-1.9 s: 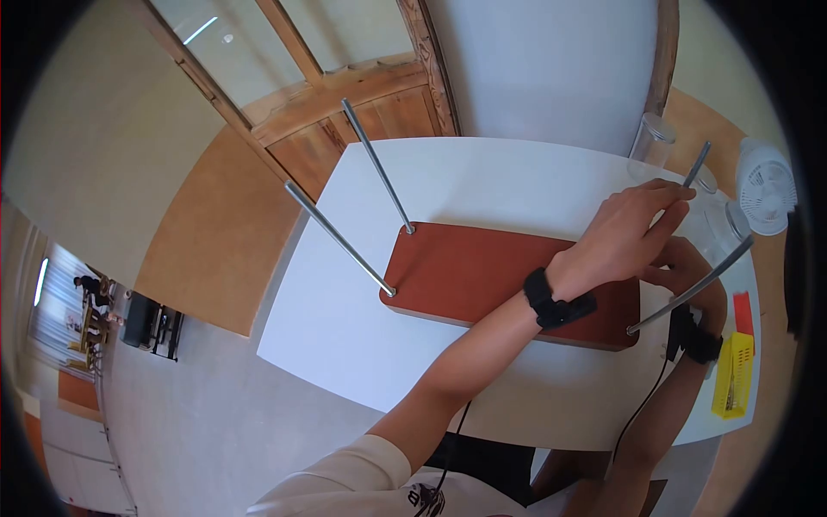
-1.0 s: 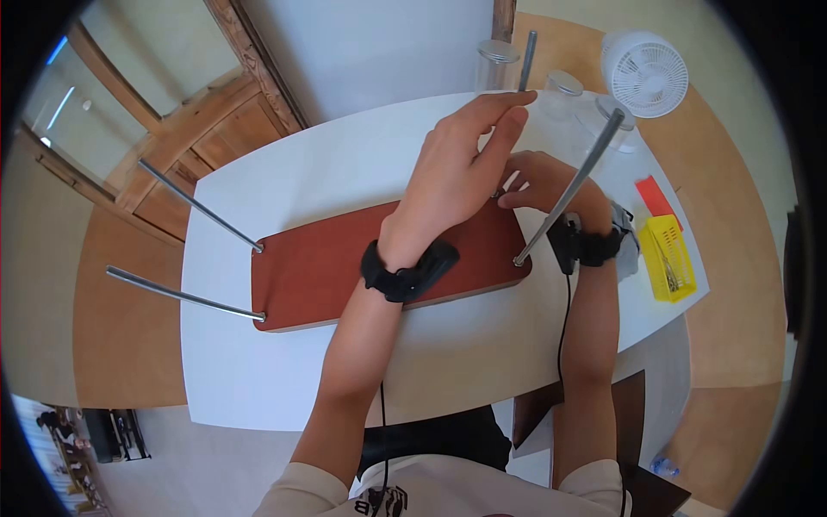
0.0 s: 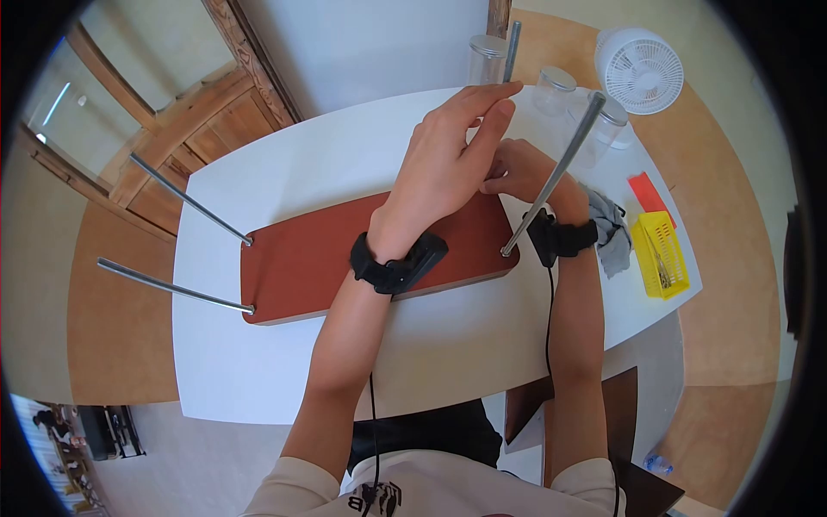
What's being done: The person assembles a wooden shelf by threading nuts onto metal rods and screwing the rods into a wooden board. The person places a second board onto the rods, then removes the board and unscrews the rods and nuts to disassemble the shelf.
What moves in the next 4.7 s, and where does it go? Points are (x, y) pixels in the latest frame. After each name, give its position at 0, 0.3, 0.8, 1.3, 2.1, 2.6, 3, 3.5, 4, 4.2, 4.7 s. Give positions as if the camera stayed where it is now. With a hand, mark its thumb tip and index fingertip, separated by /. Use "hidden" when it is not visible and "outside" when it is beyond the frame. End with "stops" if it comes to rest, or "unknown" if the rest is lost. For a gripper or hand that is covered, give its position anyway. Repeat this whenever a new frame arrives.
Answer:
left hand: (510, 104)/(518, 88) (509, 106)/(516, 91) (507, 120)/(517, 101) (507, 126)/(513, 96) (504, 150)/(499, 118) (504, 138)/(503, 110) (506, 141)/(505, 104) (433, 197)/(439, 171) (231, 320)/(266, 309) (131, 312)/(159, 314) (205, 242)/(233, 230)
right hand: (485, 187)/(482, 177) (485, 188)/(483, 179) (486, 195)/(483, 184) (482, 194)/(480, 176) (491, 221)/(491, 195) (485, 187)/(484, 167) (479, 190)/(484, 177) (483, 187)/(488, 180) (482, 187)/(493, 180) (480, 186)/(495, 178) (481, 180)/(492, 176)

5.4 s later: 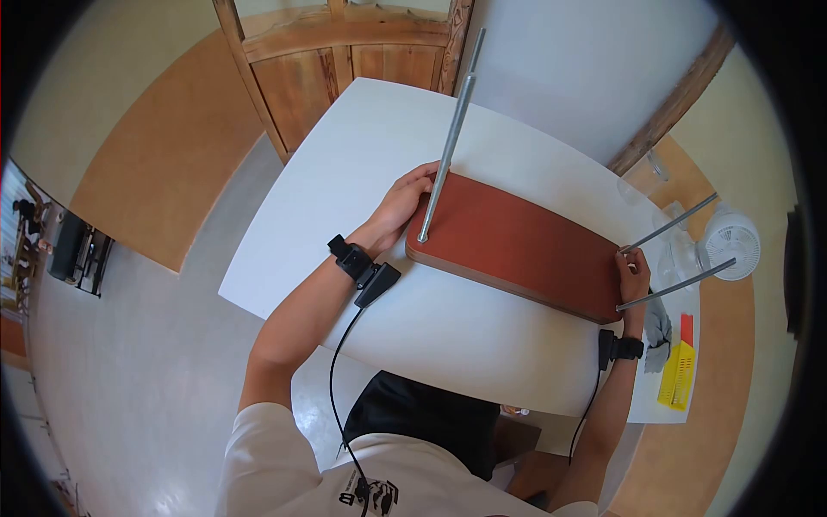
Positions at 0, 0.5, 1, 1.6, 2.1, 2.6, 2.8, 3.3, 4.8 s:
right hand: (619, 252)/(621, 252) (621, 253)/(622, 249) (621, 252)/(622, 251) (622, 253)/(623, 253) (708, 287)/(705, 283) (427, 250)/(438, 234) (412, 237)/(431, 231) (415, 233)/(435, 230) (426, 239)/(430, 223)

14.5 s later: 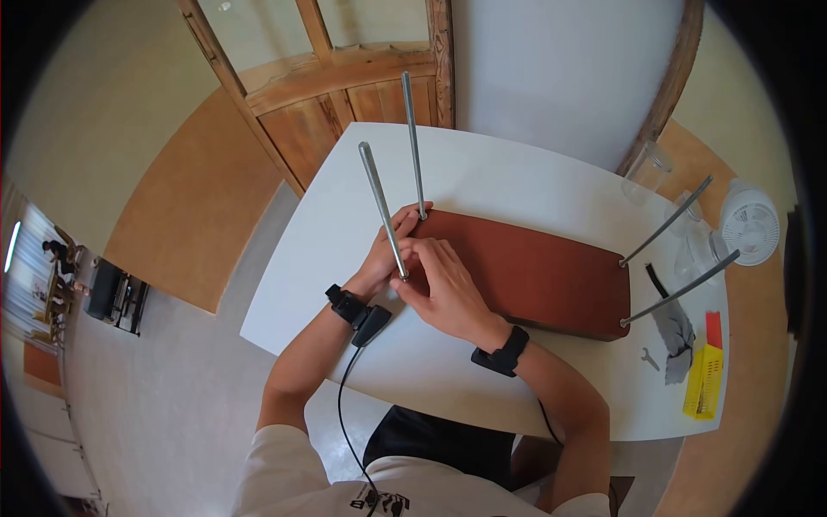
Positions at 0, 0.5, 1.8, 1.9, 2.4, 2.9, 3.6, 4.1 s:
right hand: (405, 277)/(405, 255) (403, 281)/(406, 263) (405, 283)/(406, 267) (407, 279)/(408, 261) (404, 283)/(406, 261) (408, 282)/(403, 251) (404, 281)/(402, 248) (404, 276)/(411, 233)

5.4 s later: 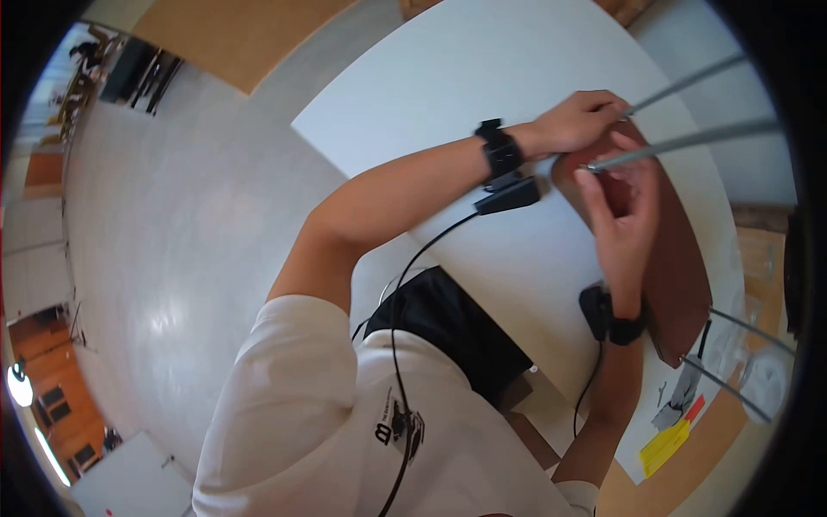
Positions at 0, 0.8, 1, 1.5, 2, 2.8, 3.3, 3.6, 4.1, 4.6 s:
small silver hex nut: (592, 168) (591, 163) (592, 164) (605, 171) (630, 191) (617, 179) stops
left hand: (623, 111)/(626, 115) (616, 102)/(623, 111) (618, 103)/(624, 113) (627, 118)/(631, 118) (668, 237)/(679, 225) (631, 123)/(632, 118) stops
right hand: (586, 171)/(618, 134) (595, 166)/(614, 127) (589, 169)/(605, 131) (601, 176)/(620, 141) (622, 202)/(636, 189) (610, 190)/(640, 170) (622, 187)/(662, 161) (623, 188)/(658, 159) (619, 190)/(652, 152) (629, 185)/(659, 156)

